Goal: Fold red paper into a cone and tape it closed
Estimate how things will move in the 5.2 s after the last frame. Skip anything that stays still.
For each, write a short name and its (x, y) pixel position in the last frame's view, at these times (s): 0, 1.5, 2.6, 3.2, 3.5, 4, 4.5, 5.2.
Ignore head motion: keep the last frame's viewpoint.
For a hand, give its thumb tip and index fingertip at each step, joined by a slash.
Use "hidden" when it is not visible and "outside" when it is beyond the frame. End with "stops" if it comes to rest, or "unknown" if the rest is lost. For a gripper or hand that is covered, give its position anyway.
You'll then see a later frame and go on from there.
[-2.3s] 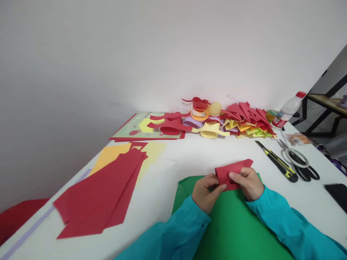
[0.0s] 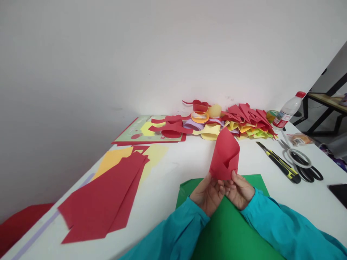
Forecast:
left hand: (213, 171)/(218, 173) (210, 173)/(211, 172) (212, 169)/(209, 172) (216, 169)/(209, 173) (222, 173)/(214, 178) (225, 177)/(218, 179) (226, 176)/(223, 178) (223, 176)/(222, 178)
right hand: (232, 171)/(231, 182) (234, 163)/(241, 180) (227, 172)/(230, 173) (228, 170)/(231, 171) (230, 169)/(233, 170) (229, 170)/(235, 172) (229, 174)/(230, 176) (230, 173)/(233, 177)

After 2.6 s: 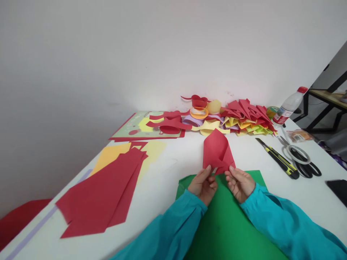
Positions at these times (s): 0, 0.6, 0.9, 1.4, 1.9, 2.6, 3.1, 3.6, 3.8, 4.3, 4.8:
red paper cone: (218, 152) (218, 152) (220, 151) (222, 151) (221, 153) (224, 152) stops
left hand: (212, 165)/(208, 168) (215, 165)/(208, 169) (221, 169)/(213, 174) (224, 173)/(217, 175) (225, 172)/(222, 174) (222, 171)/(221, 174) (216, 170)/(217, 171) (214, 165)/(218, 167) (213, 166)/(217, 168) (215, 168)/(216, 169) (225, 174)/(221, 173)

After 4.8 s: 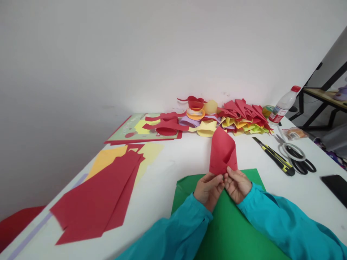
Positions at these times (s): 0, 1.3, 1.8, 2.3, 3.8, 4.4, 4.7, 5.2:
red paper cone: (223, 152) (222, 155) (226, 157) (224, 157) (216, 151) (216, 152) (216, 153) (220, 153)
left hand: (222, 173)/(218, 173) (222, 178)/(221, 179) (223, 178)/(222, 180) (221, 174)/(219, 172) (214, 168)/(210, 169) (214, 171)/(212, 171) (214, 170)/(212, 170) (215, 171)/(217, 173)
right hand: (227, 168)/(230, 171) (224, 174)/(224, 173) (224, 175)/(225, 177) (228, 171)/(225, 171) (225, 168)/(225, 175) (233, 163)/(236, 181) (231, 167)/(229, 179) (221, 168)/(221, 177)

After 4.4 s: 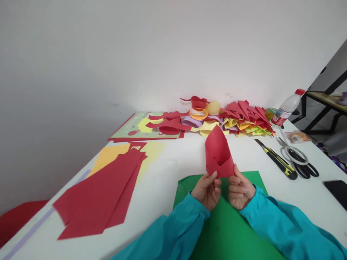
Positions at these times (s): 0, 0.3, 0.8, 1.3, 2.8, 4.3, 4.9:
left hand: (216, 171)/(214, 172) (216, 171)/(214, 171) (217, 172)/(219, 173) (211, 168)/(223, 171) (214, 170)/(217, 171) (216, 176)/(214, 166) (219, 179)/(222, 173)
right hand: (236, 165)/(238, 182) (233, 169)/(231, 180) (223, 169)/(223, 178) (224, 168)/(224, 176) (228, 169)/(229, 176) (229, 171)/(228, 182) (224, 176)/(225, 185)

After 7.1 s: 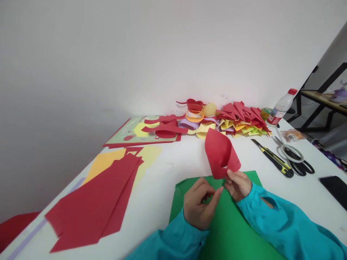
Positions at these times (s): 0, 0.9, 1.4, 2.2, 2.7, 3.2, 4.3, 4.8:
red paper cone: (221, 154) (215, 157) (214, 157) (214, 157) (214, 157) (215, 157) (220, 161) (219, 159)
left hand: (221, 188)/(216, 197) (218, 178)/(215, 179) (213, 175)/(212, 175) (214, 176)/(216, 177) (213, 175)/(214, 173) (213, 175)/(217, 168) (220, 179)/(219, 178) (218, 179)/(216, 179)
right hand: (227, 171)/(229, 180) (229, 169)/(219, 170) (227, 165)/(226, 178) (224, 168)/(223, 179) (224, 168)/(230, 181) (225, 170)/(224, 179) (223, 171)/(226, 184) (228, 175)/(225, 186)

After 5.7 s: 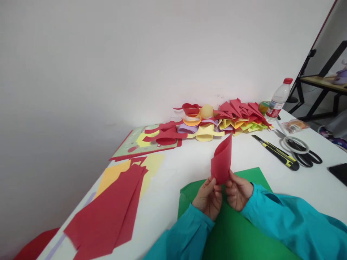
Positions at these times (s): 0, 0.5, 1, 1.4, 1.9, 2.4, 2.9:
right hand: (225, 167)/(225, 181) (223, 171)/(224, 185) (226, 169)/(227, 182) (225, 170)/(228, 184) (226, 170)/(230, 186) (226, 172)/(224, 184) (226, 178)/(226, 185)

